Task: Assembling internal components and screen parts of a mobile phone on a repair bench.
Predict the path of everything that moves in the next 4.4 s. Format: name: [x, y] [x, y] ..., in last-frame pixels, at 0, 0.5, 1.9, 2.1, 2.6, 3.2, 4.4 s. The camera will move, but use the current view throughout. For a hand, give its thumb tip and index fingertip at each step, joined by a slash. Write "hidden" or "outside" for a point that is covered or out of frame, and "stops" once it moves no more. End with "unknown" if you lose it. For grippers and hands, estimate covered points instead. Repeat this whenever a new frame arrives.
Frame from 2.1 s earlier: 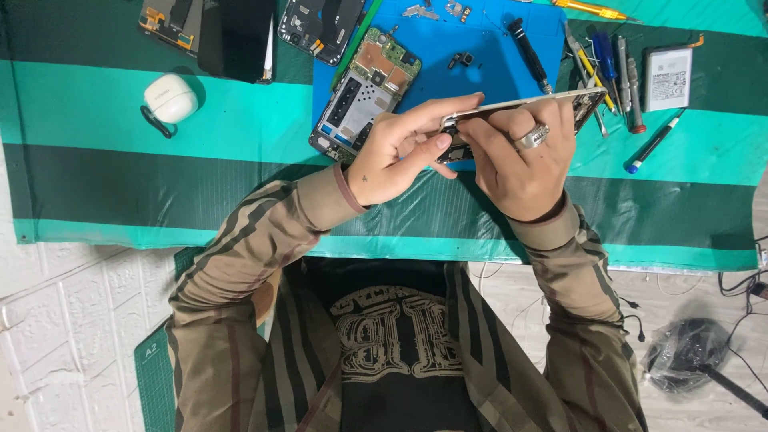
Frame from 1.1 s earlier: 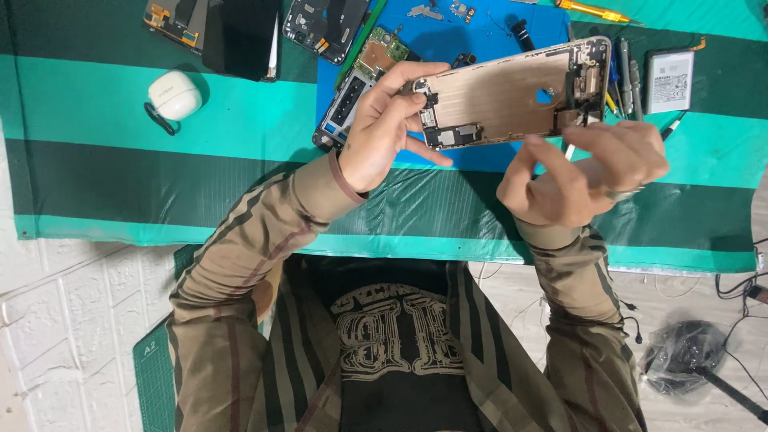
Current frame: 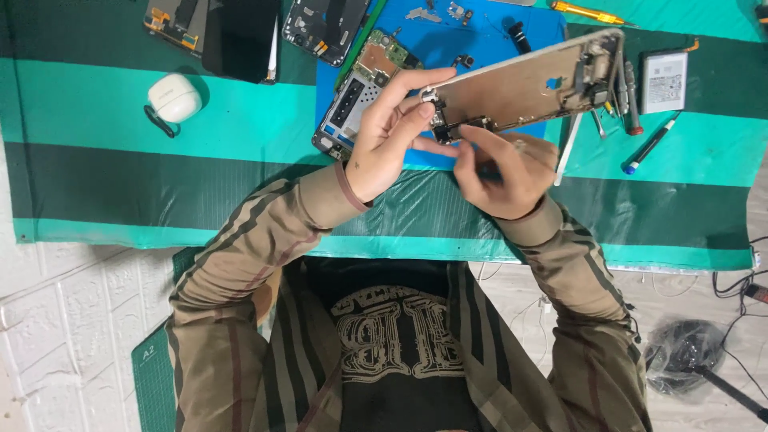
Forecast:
gold phone back housing: [523, 89] [522, 90] [551, 147] [551, 116] [552, 117] [542, 83] [498, 45]
left hand: [431, 109]/[451, 75] [434, 108]/[452, 75] [450, 161]/[490, 130] [450, 152]/[487, 118] [456, 148]/[489, 116] [446, 130]/[473, 94] [410, 89]/[428, 62]
right hand: [466, 142]/[466, 127] [445, 152]/[453, 107] [479, 159]/[481, 152] [469, 147]/[475, 138] [478, 145]/[474, 139] [476, 134]/[475, 126] [467, 184]/[467, 178]

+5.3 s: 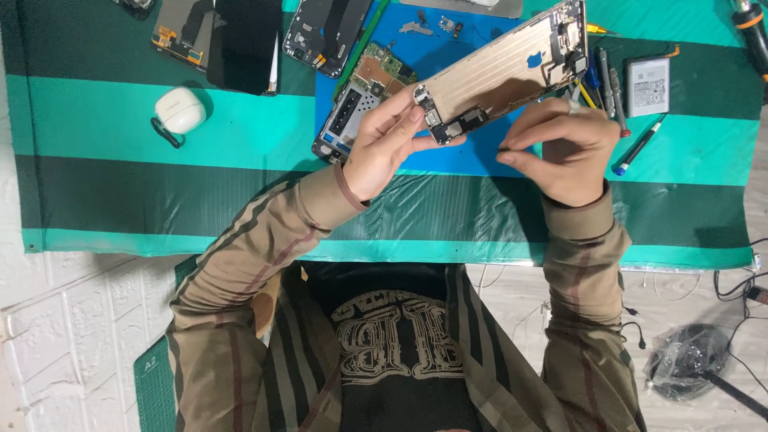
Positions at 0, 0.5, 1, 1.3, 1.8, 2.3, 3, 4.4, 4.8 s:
gold phone back housing: [504, 72] [511, 75] [512, 74] [503, 68] [492, 65] [448, 108] [467, 130] [432, 95] [420, 87]
small black phone component: [502, 151] [570, 115] [574, 116] [582, 87] [574, 81] [534, 102] [497, 121] [509, 120] [510, 123]
left hand: [420, 115]/[436, 77] [431, 129]/[442, 77] [433, 128]/[443, 76] [426, 117]/[432, 67] [425, 117]/[420, 56] [455, 156]/[458, 98] [450, 142]/[467, 104] [414, 129]/[435, 69] [419, 151]/[428, 57]
right hand: [494, 155]/[510, 146] [566, 119]/[574, 113] [574, 122]/[578, 121] [582, 94]/[582, 88] [569, 91]/[589, 70] [528, 99]/[539, 110] [499, 118]/[504, 118] [500, 122]/[520, 123] [502, 122]/[519, 126]

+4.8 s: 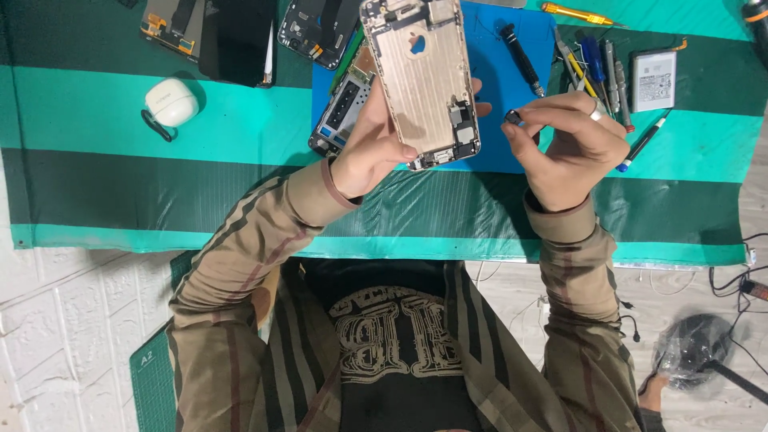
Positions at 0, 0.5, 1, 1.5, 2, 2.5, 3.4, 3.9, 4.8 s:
gold phone back housing: [421, 80] [408, 70] [411, 71] [423, 59] [442, 54] [438, 103] [435, 155] stops
small black phone component: [514, 118] [503, 118] [497, 122] [533, 80] [518, 91] [639, 42] [618, 29] [640, 15] [622, 47]
left hand: [419, 147]/[430, 48] [428, 156]/[404, 37] [419, 142]/[423, 32] [375, 90]/[432, 39] [373, 86]/[406, 57] [429, 111]/[422, 69] [434, 224]/[425, 243] [407, 304]/[421, 305] [192, 29]/[168, 51]
right hand: [505, 117]/[523, 121] [496, 119]/[514, 118] [492, 121]/[506, 120] [528, 82]/[543, 74] [512, 93]/[527, 86] [636, 45]/[647, 39] [614, 27]/[620, 27] [639, 21]/[654, 11] [613, 48]/[623, 42]

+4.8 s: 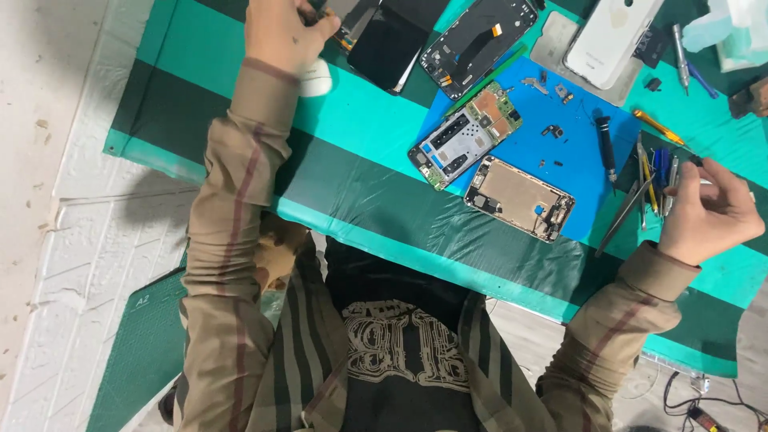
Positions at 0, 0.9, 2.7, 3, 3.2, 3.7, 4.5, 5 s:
small black phone component: [696, 161] [691, 163] [669, 158] [665, 157] [663, 157] [638, 159] [628, 161] [589, 173]
phone screen with grey metal backplate: hidden hidden hidden hidden [471, 2] [554, 39] [531, 114] [543, 150]
dark phone frame part: [313, 11] [423, 32] hidden hidden hidden hidden hidden hidden
left hand: [335, 18]/[308, 27] [438, 37]/[441, 23] unknown
right hand: [688, 160]/[698, 158] [687, 162]/[695, 161] [665, 160]/[675, 159] [660, 158]/[671, 157] [655, 158]/[667, 158] [632, 160]/[643, 159] [622, 162]/[633, 161] [583, 177]/[595, 173]

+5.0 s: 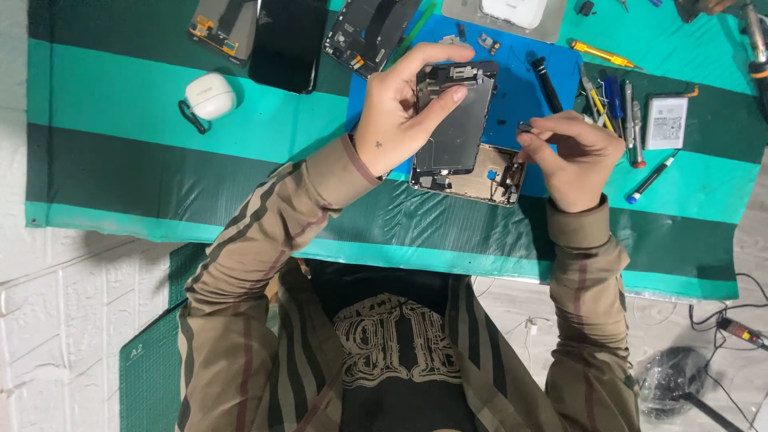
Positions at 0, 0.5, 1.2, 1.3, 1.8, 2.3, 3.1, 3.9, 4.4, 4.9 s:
small black phone component: [524, 127] [524, 130] [521, 132] [520, 133] [524, 135] [517, 141] [516, 138] [514, 138] stops
phone screen with grey metal backplate: [455, 120] [462, 129] [462, 134] [462, 134] [471, 141] [472, 150] [477, 155] [478, 163] stops
left hand: [461, 92]/[469, 59] [454, 87]/[482, 66] [449, 79]/[482, 69] [451, 79]/[483, 68] [458, 95]/[494, 83] [466, 111]/[496, 91] [491, 147]/[504, 111] [492, 146]/[514, 116] [492, 140]/[517, 113] [493, 138]/[516, 111]

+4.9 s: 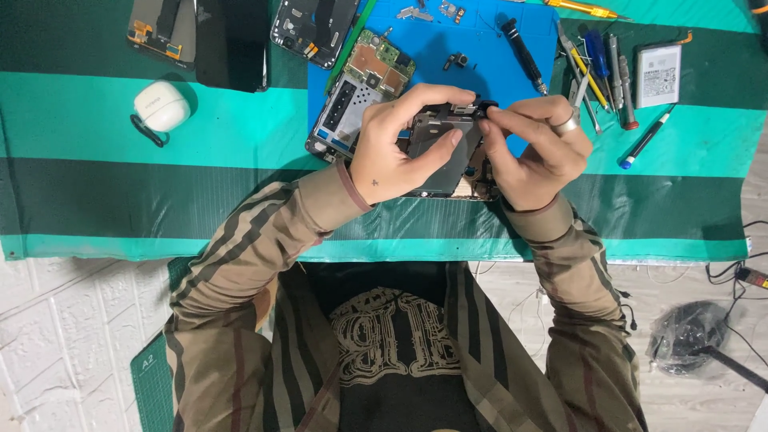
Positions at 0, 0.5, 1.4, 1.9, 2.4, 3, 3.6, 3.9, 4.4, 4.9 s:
small black phone component: [481, 112] [499, 107] [482, 115] [480, 119] [485, 115] [483, 114] [479, 119] [477, 119] [474, 125] [472, 124]
phone screen with grey metal backplate: [443, 150] [436, 125] [402, 47] [401, 35] [391, 23] [389, 24] [379, 18] [377, 16] [393, 18] [402, 26]
left hand: [457, 120]/[475, 90] [425, 94]/[444, 53] [345, 37]/outside [338, 35]/outside [323, 30]/outside [320, 29]/outside [311, 24]/outside [308, 23]/outside [312, 40]/outside [303, 47]/outside
right hand: [486, 114]/[492, 109] [502, 111]/[505, 110] [484, 121]/[488, 114] [481, 122]/[487, 104] [488, 120]/[492, 112] [487, 119]/[490, 111] [481, 122]/[485, 116] [480, 125]/[484, 117] [475, 129]/[480, 121] [475, 129]/[479, 121]

